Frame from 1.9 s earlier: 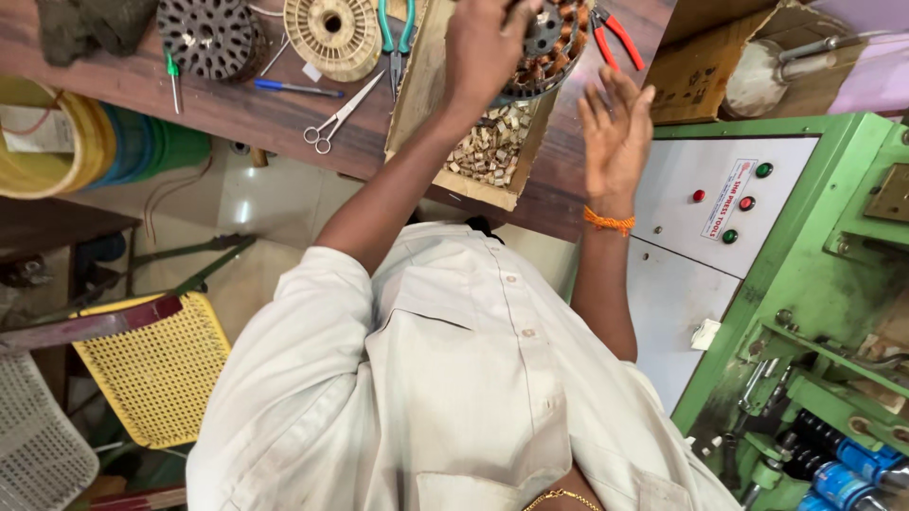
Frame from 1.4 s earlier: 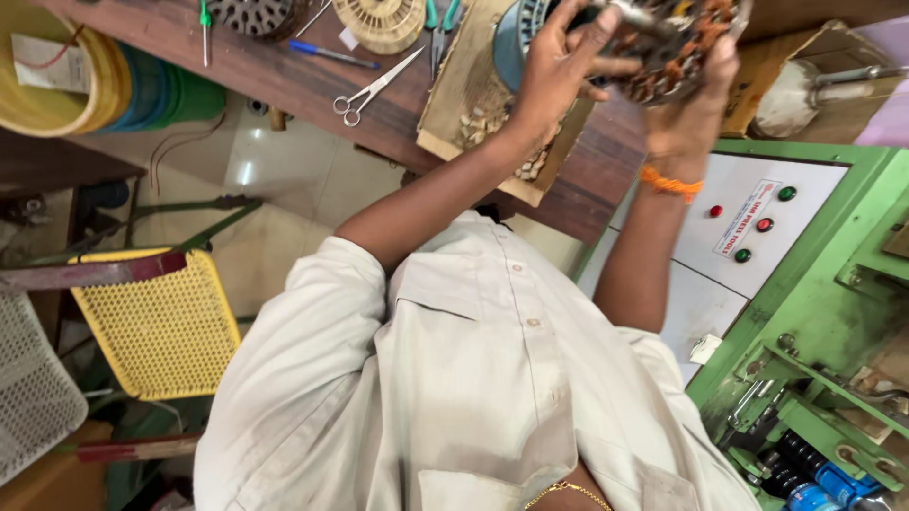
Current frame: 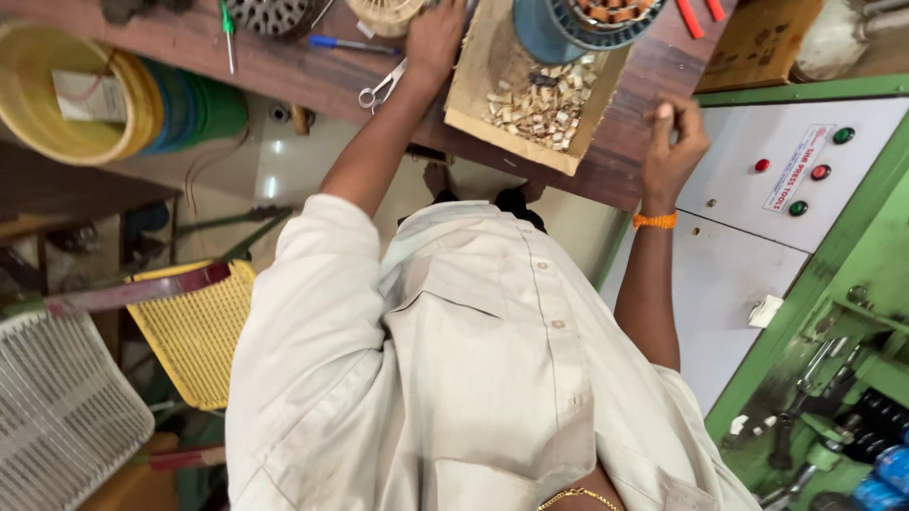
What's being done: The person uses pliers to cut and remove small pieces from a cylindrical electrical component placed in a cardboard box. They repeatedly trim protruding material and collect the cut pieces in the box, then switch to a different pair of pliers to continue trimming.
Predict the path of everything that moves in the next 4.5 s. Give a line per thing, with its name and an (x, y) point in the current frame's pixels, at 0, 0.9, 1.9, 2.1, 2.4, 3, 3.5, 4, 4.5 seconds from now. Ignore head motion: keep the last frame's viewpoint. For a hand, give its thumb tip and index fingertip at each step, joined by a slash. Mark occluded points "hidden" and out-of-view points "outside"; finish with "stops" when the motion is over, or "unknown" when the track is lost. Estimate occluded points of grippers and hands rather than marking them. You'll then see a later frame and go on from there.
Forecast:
copper-wound stator with blue-grey rim: (608, 9) (608, 9) (608, 9) (608, 9) (608, 9) (608, 9) outside outside outside
teal-handled pliers: hidden (531, 117) (631, 135) (639, 134) (650, 129) (639, 55) (648, 57) (634, 61) (622, 67)
left hand: (458, 6)/outside (495, 126)/(523, 82) (807, 510)/outside (813, 446)/outside (856, 396)/outside outside outside outside outside
right hand: (666, 102)/(659, 101) (533, 133)/(528, 64) (638, 141)/(623, 142) (640, 143)/(633, 135) (652, 140)/(637, 132) (638, 72)/(647, 47) (643, 76)/(649, 49) (623, 82)/(637, 56) (605, 93)/(601, 82)

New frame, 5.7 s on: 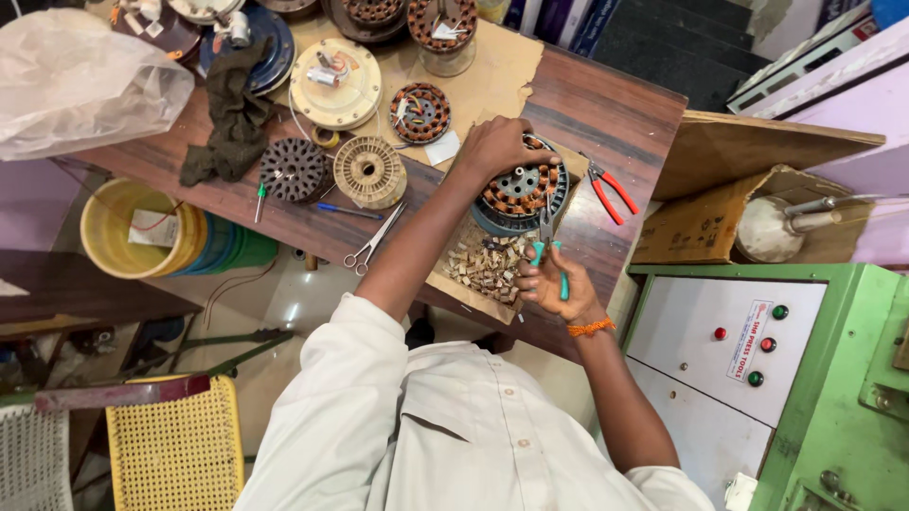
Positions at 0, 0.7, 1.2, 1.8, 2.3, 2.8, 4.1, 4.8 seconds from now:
teal-handled pliers: (547, 246) (575, 296) (566, 312) (538, 253) (530, 251) (536, 256) (557, 296) (548, 309)
cut copper coil piece: hidden (574, 262) (565, 236) stops
left hand: (558, 163)/(525, 141) (554, 161)/(523, 138) (543, 146)/(525, 135) (546, 148)/(529, 134) (546, 141)/(543, 138) (547, 139)/(535, 128) (534, 223)/(549, 188) (520, 212)/(543, 193)
right hand: (550, 249)/(535, 257) (556, 292)/(561, 306) (573, 301)/(581, 293) (539, 261)/(549, 246) (530, 260)/(541, 245) (517, 261)/(520, 259) (544, 294)/(565, 296) (542, 303)/(554, 299)

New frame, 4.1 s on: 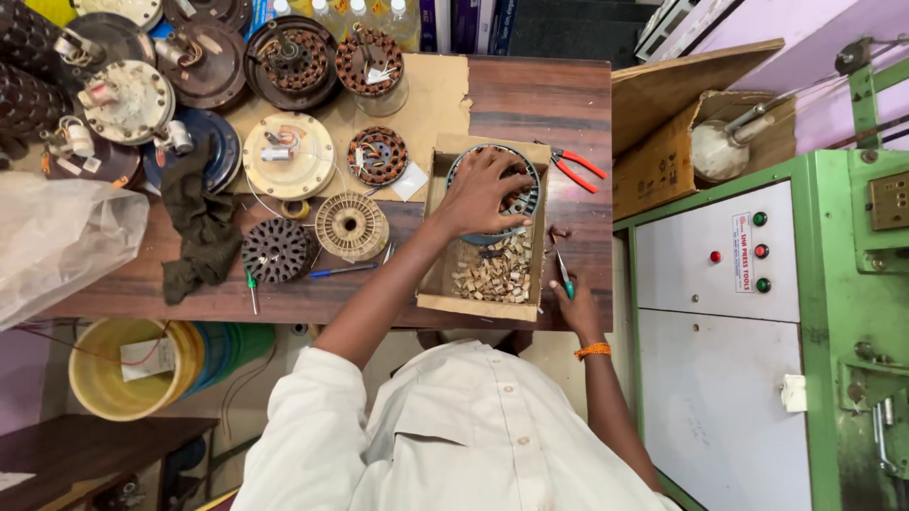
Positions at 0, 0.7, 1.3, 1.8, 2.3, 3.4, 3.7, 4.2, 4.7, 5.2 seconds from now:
teal-handled pliers: (564, 275) (559, 290) (557, 289) (523, 257) (526, 252) (518, 261) (496, 259) (580, 289) (546, 269) (524, 265)
left hand: (525, 216)/(527, 180) (507, 211)/(521, 187) (498, 202)/(514, 183) (475, 161)/(456, 125) (483, 130)/(477, 129) (523, 173)/(489, 118) (522, 171)/(485, 117) (513, 172)/(501, 134) (495, 151)/(473, 140) (505, 159)/(495, 144)
right hand: (552, 279)/(570, 273) (552, 287)/(561, 280) (561, 283)/(560, 276) (537, 265)/(536, 241) (527, 256)/(528, 235) (508, 270)/(494, 272) (494, 275)/(499, 266) (561, 283)/(580, 292) (550, 282)/(561, 259) (523, 272)/(531, 251)

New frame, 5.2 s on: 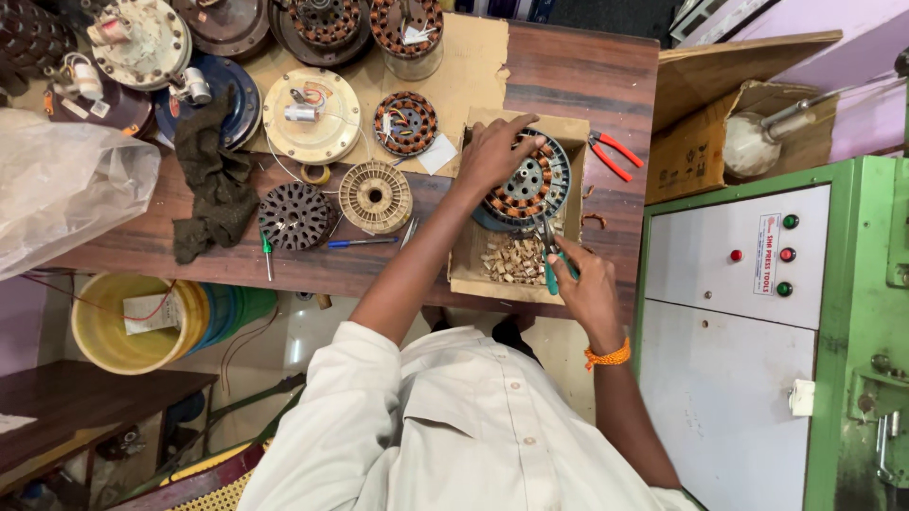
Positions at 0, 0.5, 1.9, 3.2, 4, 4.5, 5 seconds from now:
teal-handled pliers: (551, 251) (549, 251) (548, 254) (598, 286) (573, 244) (555, 232) (559, 231)
left hand: (542, 138)/(531, 121) (554, 159)/(533, 108) (553, 165)/(520, 77) (515, 232)/(566, 161) (537, 112)/(508, 81) (532, 113)/(526, 114) (550, 127)/(527, 116)
right hand: (550, 258)/(559, 237) (538, 256)/(557, 235) (536, 259)/(528, 251) (588, 277)/(596, 286) (585, 258)/(587, 239) (562, 238)/(564, 219) (550, 239)/(566, 218)

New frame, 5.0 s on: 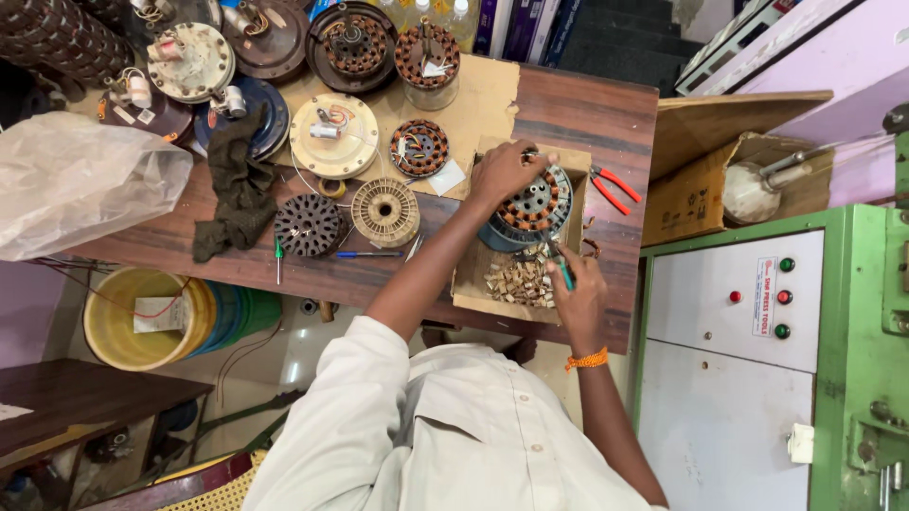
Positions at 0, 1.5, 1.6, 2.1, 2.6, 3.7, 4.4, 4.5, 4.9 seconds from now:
teal-handled pliers: (557, 257) (554, 276) (530, 281) (603, 317) (584, 288) (549, 257) (544, 263) (537, 267) (539, 275)
left hand: (553, 159)/(532, 149) (560, 183)/(536, 132) (559, 183)/(537, 133) (549, 179)/(544, 148) (537, 161)/(518, 142) (559, 180)/(535, 110) (561, 175)/(526, 97) (560, 181)/(525, 105) (553, 189)/(523, 112)
right hand: (547, 263)/(564, 245) (538, 282)/(531, 270) (530, 290)/(530, 273) (588, 309)/(595, 324) (585, 298)/(599, 278) (536, 260)/(557, 242) (528, 262)/(539, 249) (525, 264)/(545, 245) (535, 274)/(525, 272)

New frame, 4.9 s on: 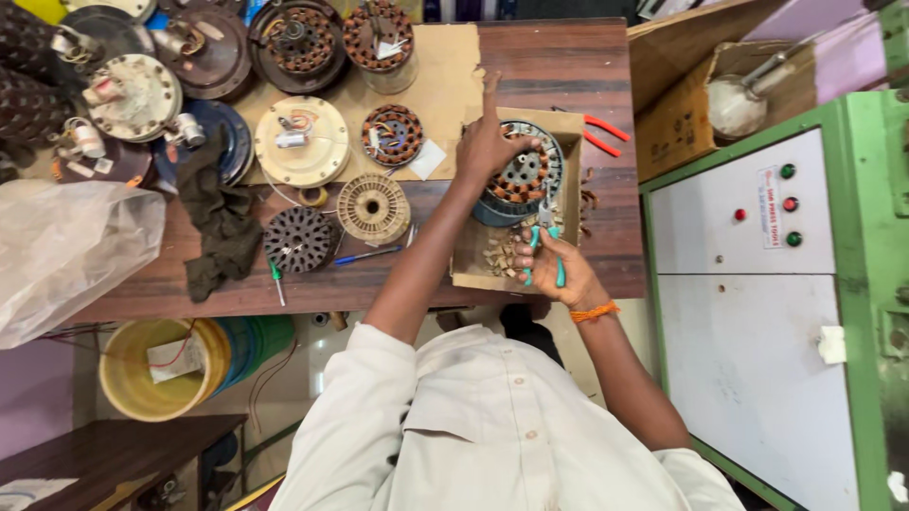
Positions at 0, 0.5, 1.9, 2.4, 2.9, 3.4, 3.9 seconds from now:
teal-handled pliers: (543, 236) (598, 267) (543, 244) (542, 253) (532, 235) (616, 286) (601, 258)
cut copper coil piece: hidden (593, 232) (609, 202) stops
left hand: (538, 144)/(491, 71) (537, 145)/(515, 113) (528, 142)/(504, 123) (538, 145)/(505, 113) (534, 138)/(510, 119) (525, 148)/(513, 124) (500, 143)/(487, 128)
right hand: (539, 235)/(528, 235) (582, 267)/(578, 278) (537, 246)/(547, 226) (529, 253)/(527, 259) (533, 240)/(540, 220) (598, 272)/(609, 296) (602, 265)/(610, 244)

